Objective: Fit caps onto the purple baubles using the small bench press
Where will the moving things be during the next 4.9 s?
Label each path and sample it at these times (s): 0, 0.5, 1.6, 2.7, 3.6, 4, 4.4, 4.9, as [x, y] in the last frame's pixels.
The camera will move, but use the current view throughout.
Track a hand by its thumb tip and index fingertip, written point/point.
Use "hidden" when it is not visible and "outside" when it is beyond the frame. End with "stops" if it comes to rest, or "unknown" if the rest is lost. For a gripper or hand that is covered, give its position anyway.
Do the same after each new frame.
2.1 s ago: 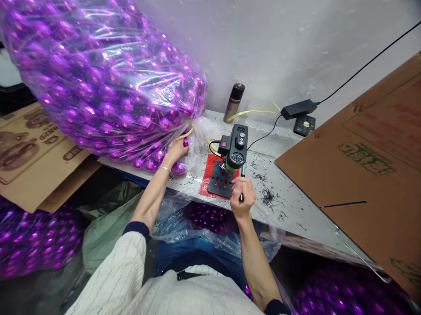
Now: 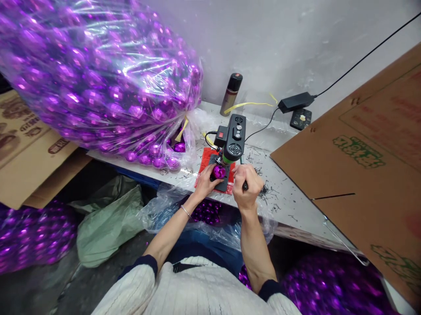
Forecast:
purple bauble: [180, 147] [180, 147] [180, 147] [179, 140] [213, 170] [221, 171] stops
black-handled press lever: [245, 186] [235, 193] [228, 194] [239, 188] [247, 183] [246, 184] [237, 192] [235, 194]
left hand: [224, 179]/[219, 165] [224, 179]/[220, 166] [224, 179]/[219, 166] [181, 149]/[185, 146] [217, 173]/[212, 166] [225, 177]/[218, 163] stops
right hand: [239, 171]/[232, 176] [232, 181]/[225, 183] [229, 183]/[223, 186] [236, 176]/[228, 182] [242, 167]/[233, 176] [240, 170]/[232, 175] [234, 179]/[226, 182] [232, 183]/[226, 184]

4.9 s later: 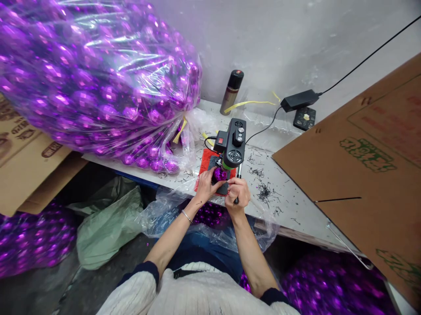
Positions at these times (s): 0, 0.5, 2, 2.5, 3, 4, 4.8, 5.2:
purple bauble: hidden hidden hidden [186, 167] [199, 173] [215, 174] [220, 175] [220, 175]
black-handled press lever: [236, 200] [232, 201] [239, 196] [240, 198] [244, 196] [248, 192] [237, 200] [236, 200]
right hand: [233, 189]/[227, 190] [232, 189]/[225, 192] [236, 183]/[228, 189] [237, 183]/[229, 189] [240, 181]/[231, 188] [243, 177]/[233, 182] [234, 187]/[227, 190] [234, 188]/[227, 191]

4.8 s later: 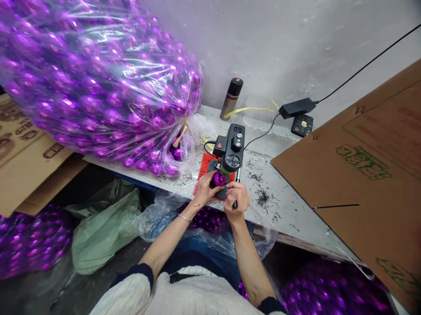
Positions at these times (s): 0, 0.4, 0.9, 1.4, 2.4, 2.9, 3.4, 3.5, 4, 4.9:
purple bauble: [219, 179] [219, 179] [219, 179] [215, 216] hidden hidden hidden hidden hidden hidden
purple bauble: [178, 153] [178, 153] [178, 153] [178, 153] [177, 151] [207, 177] [219, 177] stops
black-handled press lever: [235, 204] [234, 204] [228, 203] [242, 200] [238, 201] [249, 194] [247, 196] [246, 197] [235, 203] [229, 205]
left hand: [223, 186]/[219, 172] [224, 186]/[218, 172] [223, 186]/[218, 172] [219, 226]/[215, 204] [183, 158]/[177, 143] [211, 177]/[209, 172] [223, 184]/[217, 170] stops
right hand: [232, 191]/[225, 194] [232, 192]/[225, 195] [229, 193]/[223, 198] [239, 184]/[231, 192] [235, 187]/[228, 194] [243, 176]/[234, 185] [241, 181]/[232, 186] [241, 182]/[232, 187] [232, 191]/[225, 194] [230, 194]/[224, 198]

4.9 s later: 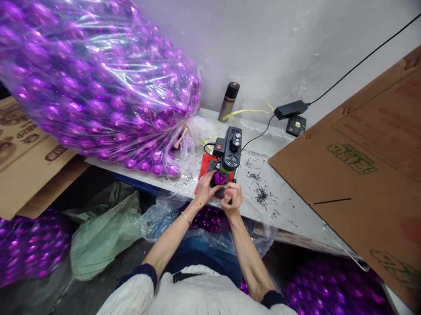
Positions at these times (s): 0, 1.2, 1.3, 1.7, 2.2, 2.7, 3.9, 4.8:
purple bauble: hidden hidden hidden [182, 163] [204, 175] [216, 176] [220, 177] [211, 220]
black-handled press lever: [230, 201] [239, 197] [239, 198] [240, 197] [239, 197] [240, 197] [235, 200] [241, 197]
right hand: [231, 191]/[225, 195] [236, 184]/[228, 190] [236, 184]/[228, 190] [236, 184]/[229, 191] [237, 184]/[229, 190] [236, 184]/[228, 190] [234, 189]/[227, 192] [238, 182]/[230, 188]

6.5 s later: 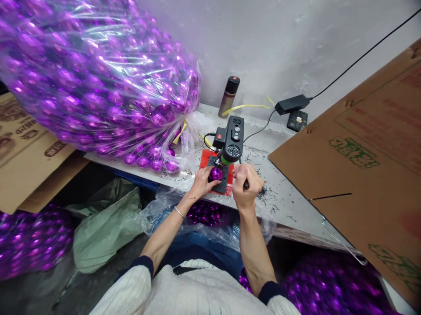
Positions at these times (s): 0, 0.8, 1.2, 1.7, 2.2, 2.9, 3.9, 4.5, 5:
purple bauble: [216, 174] [219, 174] [219, 173] [218, 173] [212, 206] hidden hidden hidden hidden
purple bauble: hidden hidden hidden hidden hidden [176, 142] [201, 169] [212, 171] [219, 172]
black-handled press lever: [246, 185] [235, 195] [234, 195] [235, 193] [239, 190] [236, 191] [238, 192] [248, 183] [246, 186]
left hand: [221, 182]/[216, 167] [223, 180]/[217, 166] [223, 180]/[217, 166] [223, 179]/[218, 165] [216, 216]/[208, 198] [189, 146]/[185, 150] [202, 169]/[202, 166] [217, 176]/[211, 167] [222, 179]/[219, 164]
right hand: [240, 169]/[233, 178] [231, 184]/[225, 186] [232, 184]/[225, 187] [235, 180]/[227, 185] [235, 176]/[227, 184] [234, 179]/[227, 184] [234, 179]/[226, 184] [242, 167]/[234, 177] [239, 171]/[232, 177]

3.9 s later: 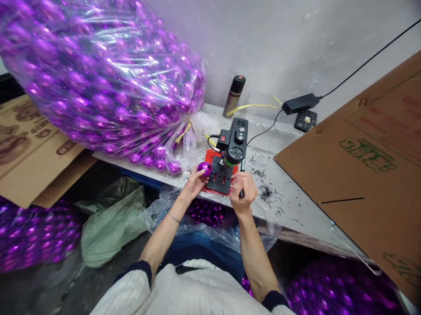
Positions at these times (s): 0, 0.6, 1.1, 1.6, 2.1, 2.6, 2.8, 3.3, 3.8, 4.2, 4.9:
purple bauble: [205, 169] [216, 171] [222, 173] [222, 174] [222, 174] [221, 173] [218, 184] hidden hidden hidden hidden
purple bauble: hidden hidden hidden hidden hidden hidden hidden hidden [183, 143] [189, 169] [218, 172]
black-handled press lever: [241, 193] [252, 185] [250, 187] [238, 196] [237, 197] [239, 194] [247, 189] [240, 193] [239, 195] [244, 192] [249, 188]
left hand: [205, 169]/[205, 167] [220, 177]/[214, 167] [226, 180]/[222, 165] [225, 181]/[220, 166] [225, 181]/[221, 167] [226, 180]/[221, 166] [223, 194]/[217, 175] [179, 150]/[184, 147] [188, 150]/[183, 136] [189, 170]/[191, 164] [223, 178]/[216, 167]
right hand: [238, 180]/[230, 185] [245, 168]/[237, 178] [243, 172]/[235, 178] [235, 184]/[228, 187] [234, 186]/[228, 188] [239, 182]/[231, 186] [243, 174]/[234, 182] [237, 179]/[230, 186] [236, 182]/[228, 186] [240, 176]/[232, 184] [243, 173]/[235, 177]

